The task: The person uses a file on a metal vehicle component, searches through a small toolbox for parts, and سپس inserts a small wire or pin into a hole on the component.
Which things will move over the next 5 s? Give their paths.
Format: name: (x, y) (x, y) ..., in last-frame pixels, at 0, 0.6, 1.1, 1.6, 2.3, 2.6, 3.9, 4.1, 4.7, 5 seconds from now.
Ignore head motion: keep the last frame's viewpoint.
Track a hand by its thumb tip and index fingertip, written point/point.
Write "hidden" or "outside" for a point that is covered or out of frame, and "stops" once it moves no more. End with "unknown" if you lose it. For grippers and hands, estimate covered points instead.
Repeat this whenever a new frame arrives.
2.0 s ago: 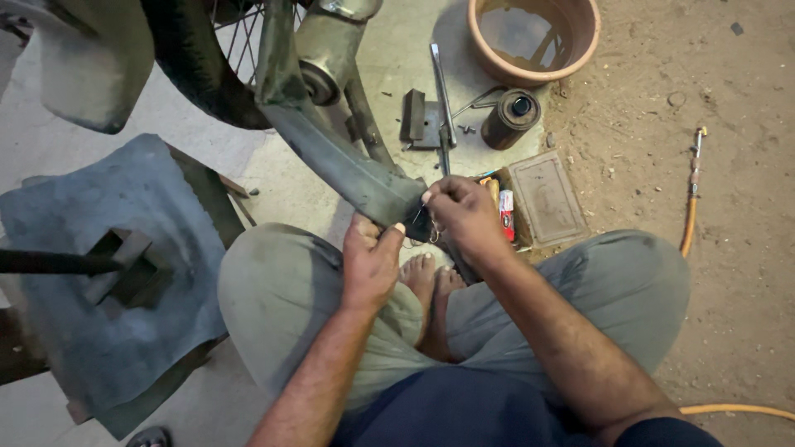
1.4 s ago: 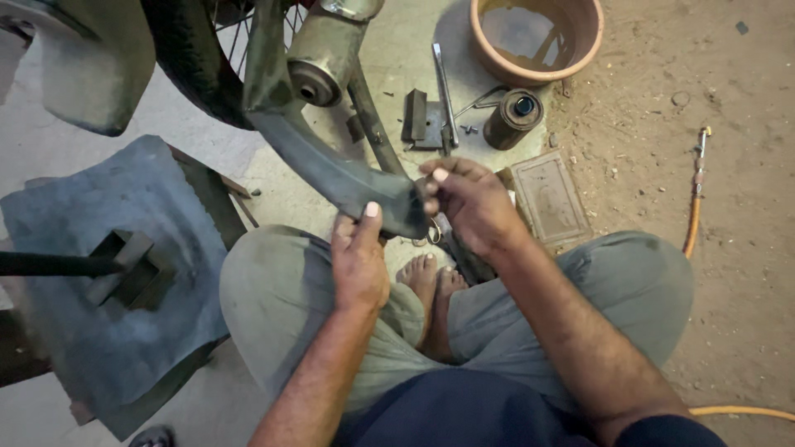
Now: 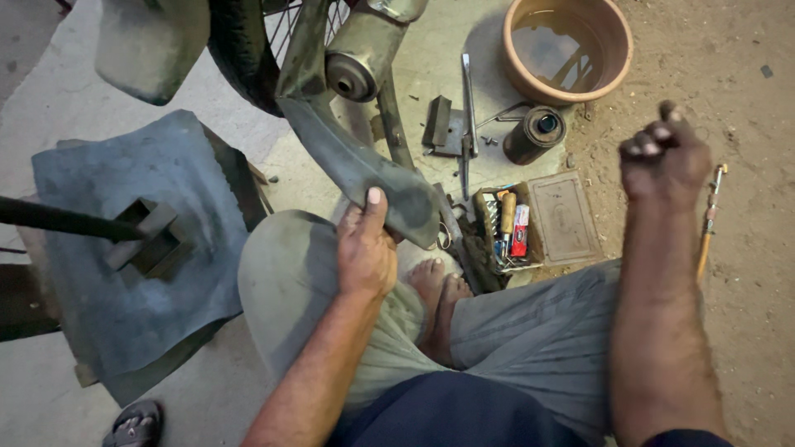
thin metal sewing needle: hidden hidden (457, 207) (428, 210) (427, 212) (426, 214) (418, 212) hidden hidden hidden
left hand: (374, 190)/(385, 178) (372, 194)/(385, 182) (377, 195)/(391, 185) (377, 195)/(395, 188) (383, 197)/(399, 191) (382, 198)/(399, 189) (381, 194)/(406, 187) (382, 197)/(405, 193) (387, 193)/(410, 192) (419, 207)/(418, 196)
right hand: (672, 116)/(666, 106) (669, 116)/(663, 106) (478, 205)/(471, 197) (441, 219)/(438, 214) (437, 215)/(431, 211) (439, 216)/(431, 213) (438, 218)/(436, 205) (430, 227)/(428, 206) (415, 243)/(410, 217) (319, 424)/(303, 420)

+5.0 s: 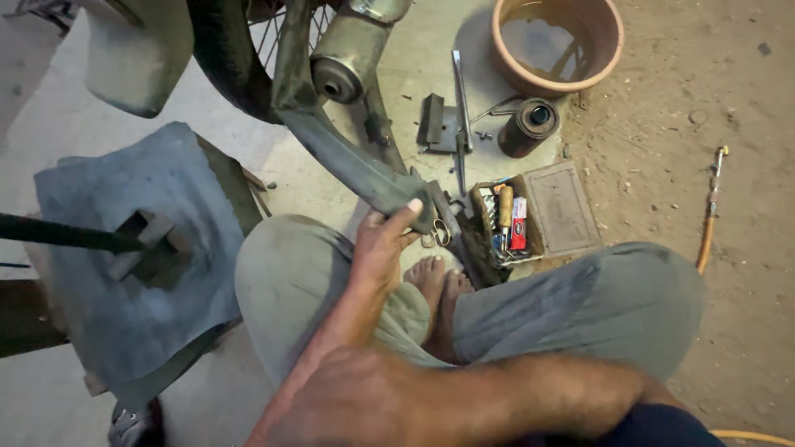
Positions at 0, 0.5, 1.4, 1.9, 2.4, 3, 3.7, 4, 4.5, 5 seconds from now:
thin metal sewing needle: hidden hidden (435, 208) (429, 218) (421, 220) (423, 219) (427, 216) (428, 215) (432, 210) (434, 219)
left hand: (414, 205)/(414, 195) (414, 226)/(409, 195) (410, 227)/(413, 204) (410, 224)/(412, 204) (409, 223)/(414, 206) (407, 223)/(413, 214) (410, 224)/(414, 207) (414, 226)/(417, 210) (416, 223)/(418, 201) (420, 229)/(426, 206)
right hand: (322, 423)/(307, 420) outside (449, 214)/(449, 204) (436, 231)/(436, 229) (425, 230)/(422, 229) (422, 233)/(420, 228) (429, 227)/(427, 222) (427, 227)/(424, 229) (449, 208)/(446, 210) (441, 205)/(443, 210)

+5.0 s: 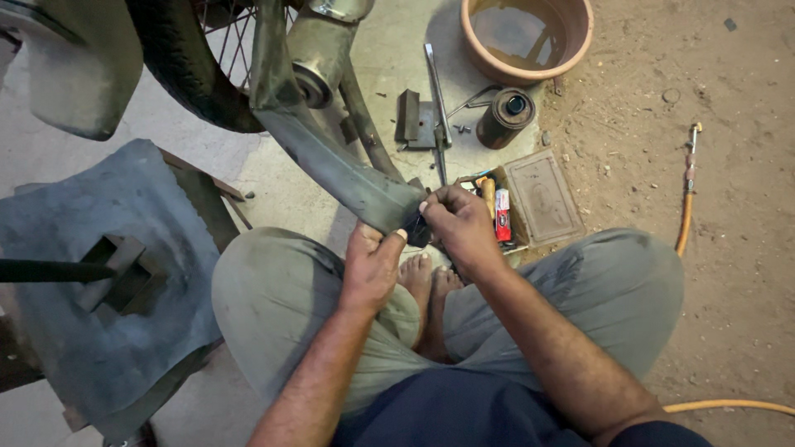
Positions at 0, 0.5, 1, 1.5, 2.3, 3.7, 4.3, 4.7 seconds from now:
thin metal sewing needle: (416, 220) (415, 220) (445, 190) (429, 190) hidden (421, 206) (414, 211) (415, 203)
left hand: (403, 231)/(407, 208) (403, 232)/(403, 208) (404, 231)/(407, 210) (381, 208)/(397, 199) (368, 206)/(381, 194) (361, 202)/(372, 189) (369, 202)/(385, 192) (402, 220)/(390, 196)
right hand: (422, 205)/(425, 209) (422, 205)/(425, 210) (458, 176)/(456, 179) (446, 175)/(435, 173) (627, 87)/(621, 86) (432, 210)/(427, 203) (416, 218)/(419, 213) (426, 206)/(420, 197)

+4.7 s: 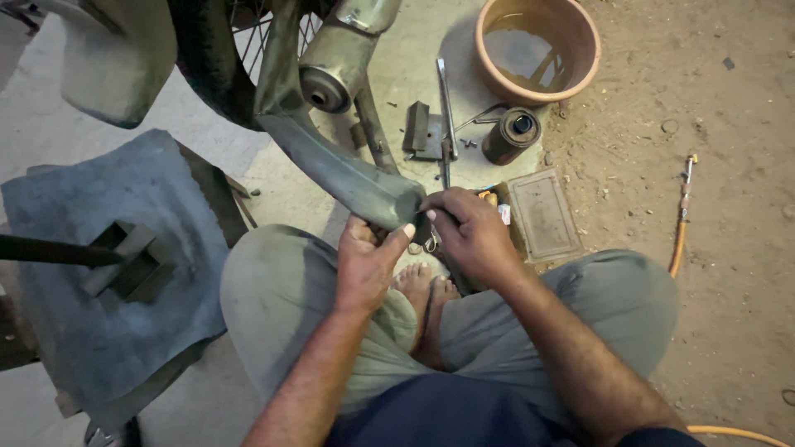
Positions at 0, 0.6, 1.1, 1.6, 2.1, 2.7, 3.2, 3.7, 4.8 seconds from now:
thin metal sewing needle: (422, 211) (423, 217) (420, 216) (421, 216) (411, 219) (405, 215) hidden hidden hidden
right hand: (433, 215)/(428, 206) (431, 216)/(425, 213) (429, 216)/(421, 215) (430, 214)/(423, 214) (425, 218)/(418, 214) (426, 216)/(427, 205) (412, 233)/(412, 221) (367, 340)/(359, 327) (423, 241)/(414, 229)

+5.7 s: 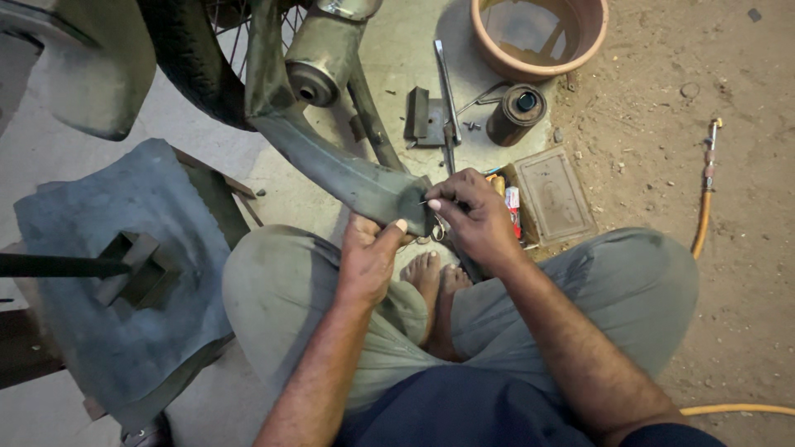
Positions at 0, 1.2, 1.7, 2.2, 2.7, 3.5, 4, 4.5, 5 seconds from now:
thin metal sewing needle: (424, 202) (409, 216) (407, 217) (410, 213) (412, 211) (414, 217) (458, 184) (544, 127) (616, 79)
left hand: (403, 220)/(398, 194) (392, 222)/(388, 196) (392, 224)/(387, 193) (392, 221)/(386, 193) (394, 223)/(391, 197) (397, 223)/(395, 198) (398, 221)/(398, 197) (366, 201)/(375, 191) (366, 198)/(377, 189)
right hand: (433, 205)/(431, 196) (409, 226)/(409, 222) (406, 228)/(408, 223) (410, 225)/(409, 220) (416, 220)/(414, 221) (424, 199)/(426, 201) (460, 161)/(456, 162) (564, 91)/(564, 89) (620, 86)/(620, 86)

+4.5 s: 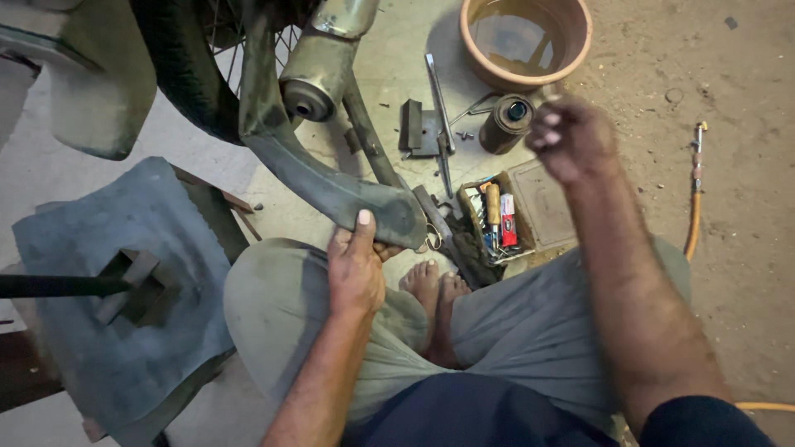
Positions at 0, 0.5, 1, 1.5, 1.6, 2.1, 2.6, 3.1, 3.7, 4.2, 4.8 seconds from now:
thin metal sewing needle: (535, 135) (603, 88) (511, 152) (409, 223) (411, 223) (414, 216) (414, 209) (414, 214) stops
left hand: (364, 212)/(373, 202) (364, 210)/(374, 201) (363, 213)/(371, 200) (366, 212)/(377, 201) (367, 213)/(378, 201) (370, 213)/(382, 198) (368, 212)/(380, 201) (369, 213)/(382, 201) (403, 230)/(394, 207) stops
right hand: (554, 100)/(553, 98) (607, 94)/(608, 94) (482, 166)/(474, 154) (419, 232)/(420, 231) (419, 232)/(421, 231) (425, 218)/(426, 212) (426, 203)/(419, 204) (427, 201)/(422, 212) stops

